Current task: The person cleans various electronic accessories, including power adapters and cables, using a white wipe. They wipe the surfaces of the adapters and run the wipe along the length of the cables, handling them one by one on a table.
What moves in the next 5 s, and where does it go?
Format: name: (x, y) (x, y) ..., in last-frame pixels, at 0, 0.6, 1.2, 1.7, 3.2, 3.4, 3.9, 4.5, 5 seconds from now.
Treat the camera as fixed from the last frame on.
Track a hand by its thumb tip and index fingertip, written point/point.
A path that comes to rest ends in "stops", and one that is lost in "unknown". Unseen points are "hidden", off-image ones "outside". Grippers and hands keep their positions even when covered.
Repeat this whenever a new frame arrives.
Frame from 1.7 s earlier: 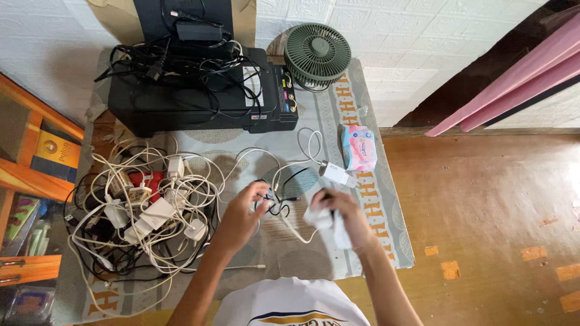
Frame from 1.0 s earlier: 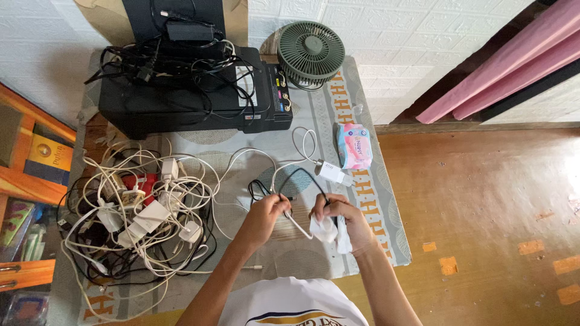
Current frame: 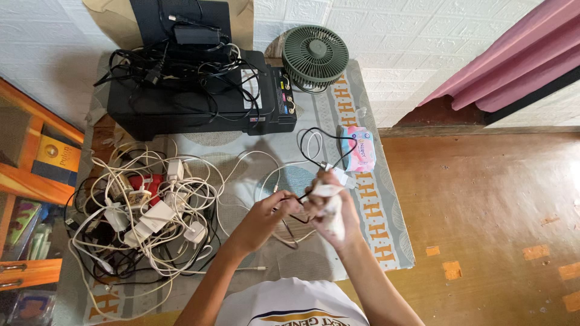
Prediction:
white wipe: (332, 208) (334, 211) (303, 243) (307, 237) (311, 232) (318, 233) (317, 239) (329, 215) (284, 226)
black USB cable: (313, 177) (304, 193) (282, 197) (286, 201) (285, 219) (282, 217) (275, 222) (273, 220) (264, 212)
left hand: (293, 202)/(298, 208) (272, 201)/(276, 192) (282, 212)/(275, 202) (262, 204)/(264, 191) (255, 244)/(262, 245) (242, 219)/(249, 225) (204, 206)/(210, 201) (254, 218)/(266, 208) (295, 252)/(302, 254)
right hand: (331, 176)/(333, 183) (338, 180)/(330, 186) (288, 219)/(280, 217) (292, 211)/(297, 204) (307, 199)/(304, 210) (319, 198)/(311, 197) (305, 210)/(303, 217) (331, 193)/(326, 188) (292, 225)/(278, 213)

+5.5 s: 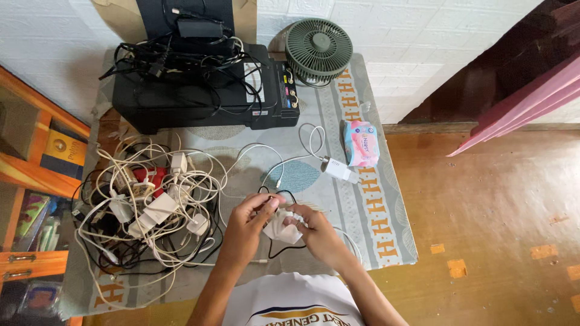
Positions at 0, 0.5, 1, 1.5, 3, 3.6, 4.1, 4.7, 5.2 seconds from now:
white wipe: (283, 226) (283, 230) (287, 219) (279, 226) (287, 227) (290, 217) (287, 222) (287, 224) (286, 231)
black USB cable: (276, 226) (275, 227) (278, 232) (274, 204) (271, 192) (276, 191) (276, 195) (281, 199) (259, 200)
left hand: (275, 204)/(283, 203) (279, 208)/(288, 211) (277, 202)/(285, 199) (258, 188)/(271, 200) (260, 182)/(271, 175) (280, 204)/(290, 200) (267, 181)/(278, 183) (275, 182)/(290, 185) (222, 167)/(234, 166)
right hand: (294, 225)/(286, 209) (291, 225)/(285, 206) (285, 220)/(275, 212) (286, 225)/(275, 219) (293, 225)/(286, 216) (287, 216)/(282, 211) (287, 217)/(287, 206) (287, 219)/(287, 196) (289, 229)/(281, 202)

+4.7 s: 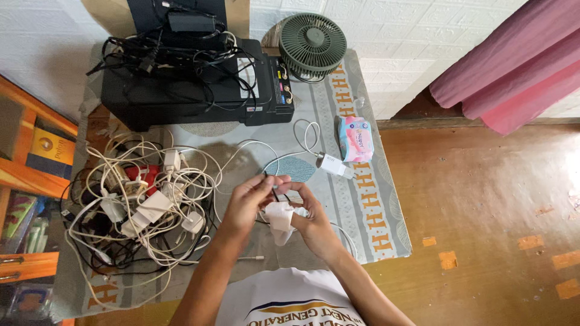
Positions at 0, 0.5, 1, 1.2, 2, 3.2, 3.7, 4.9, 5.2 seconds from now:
black USB cable: (275, 195) (252, 197) (274, 176) (255, 173) (266, 183) (260, 190) (260, 176) (263, 177) (252, 165)
left hand: (268, 178)/(283, 181) (214, 165)/(226, 163) (273, 180)/(295, 188) (258, 179)/(270, 198) (270, 182)/(287, 187) (235, 153)/(254, 161) (277, 188)/(296, 194) (248, 149)/(270, 153) (285, 188)/(301, 200)
right hand: (281, 215)/(280, 191) (283, 224)/(275, 198) (289, 207)/(291, 189) (283, 213)/(288, 198) (282, 208)/(287, 196) (281, 218)/(286, 212) (287, 212)/(293, 205) (288, 217)/(291, 209) (286, 209)/(291, 203)

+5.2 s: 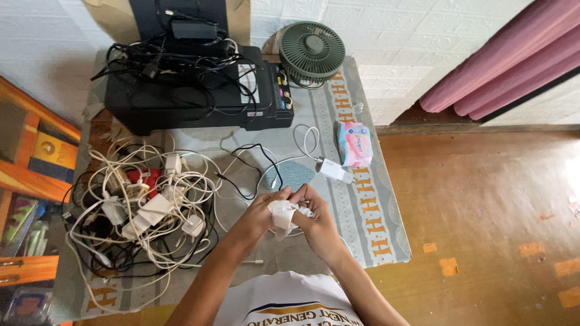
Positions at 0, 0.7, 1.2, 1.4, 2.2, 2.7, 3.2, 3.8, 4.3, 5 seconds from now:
white wipe: (284, 216) (284, 226) (288, 218) (285, 215) (288, 212) (278, 222) (279, 223) (295, 201) (285, 212) (302, 200)
black USB cable: (254, 168) (261, 188) (251, 178) (249, 177) (254, 176) (254, 189) (248, 193) (265, 172) (256, 167) (272, 176)
left hand: (286, 190)/(301, 202) (237, 148)/(262, 153) (284, 192)/(300, 201) (282, 181)/(298, 190) (277, 171)/(289, 189) (225, 148)/(234, 163) (218, 152)/(237, 163) (266, 182)/(275, 188) (262, 180)/(271, 182) (274, 188)/(284, 194)
right hand: (287, 211)/(292, 205) (287, 219)/(292, 216) (289, 213)/(293, 208) (290, 214)/(295, 206) (291, 210)/(296, 205) (280, 218)/(278, 211) (286, 226)/(286, 217) (302, 202)/(301, 197) (288, 220)/(286, 193) (307, 208)/(297, 198)

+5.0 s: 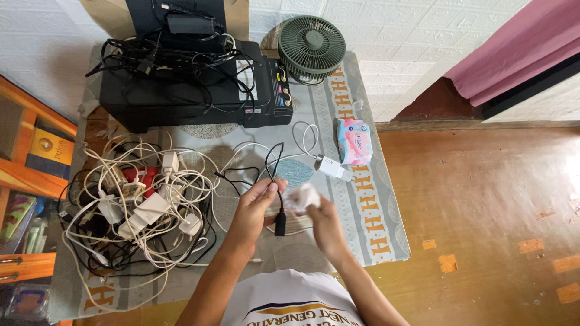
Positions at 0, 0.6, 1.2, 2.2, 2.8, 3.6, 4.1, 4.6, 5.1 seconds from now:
white wipe: (301, 197) (306, 199) (323, 197) (300, 214) (298, 216) (324, 169) (317, 163) (322, 203) (330, 209)
black USB cable: (270, 174) (267, 182) (270, 187) (244, 174) (115, 183) (123, 190) stops
white power adapter with cable: (333, 168) (333, 168) (333, 168) (333, 168) (333, 168) (331, 163) (322, 159) (322, 177) (327, 199)
left hand: (271, 186)/(283, 192) (309, 226)/(302, 191) (248, 229)/(257, 221) (238, 162)/(236, 160) (142, 198)/(102, 196) (223, 193)/(224, 181) (241, 190)/(242, 180) (277, 202)/(276, 193) (311, 201)/(311, 195)
right hand: (306, 206)/(296, 196) (308, 207)/(300, 199) (330, 194)/(323, 191) (302, 217)/(296, 210) (298, 218)/(292, 212) (318, 171)/(323, 173) (322, 176)/(325, 158) (315, 183)/(318, 170) (336, 187)/(323, 181)

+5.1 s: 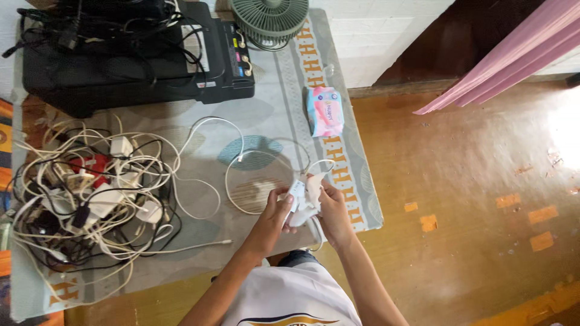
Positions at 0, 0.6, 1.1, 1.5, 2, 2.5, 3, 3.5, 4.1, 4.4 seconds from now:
white wipe: (309, 206) (330, 187) (332, 208) (363, 220) (335, 229) (343, 223) (323, 210) (321, 202) (327, 228) (322, 233)
white power adapter with cable: (295, 197) (309, 217) (344, 242) (341, 221) (344, 211) (338, 212) (331, 225) (329, 233) (333, 225) (330, 233)
left hand: (289, 197)/(291, 191) (304, 212)/(320, 215) (327, 214)/(342, 220) (312, 209)/(334, 211) (328, 214)/(340, 205) (324, 211)/(330, 195) (340, 226)/(326, 196) (309, 209)/(329, 207) (302, 209)/(318, 196) (302, 209)/(320, 194)
right hand: (316, 184)/(304, 177) (307, 217)/(310, 187) (340, 213)/(341, 186) (375, 229)/(369, 201) (340, 238)/(345, 201) (342, 225)/(345, 195) (338, 210)/(334, 192) (327, 219)/(327, 189) (333, 235)/(339, 197) (321, 238)/(311, 219)

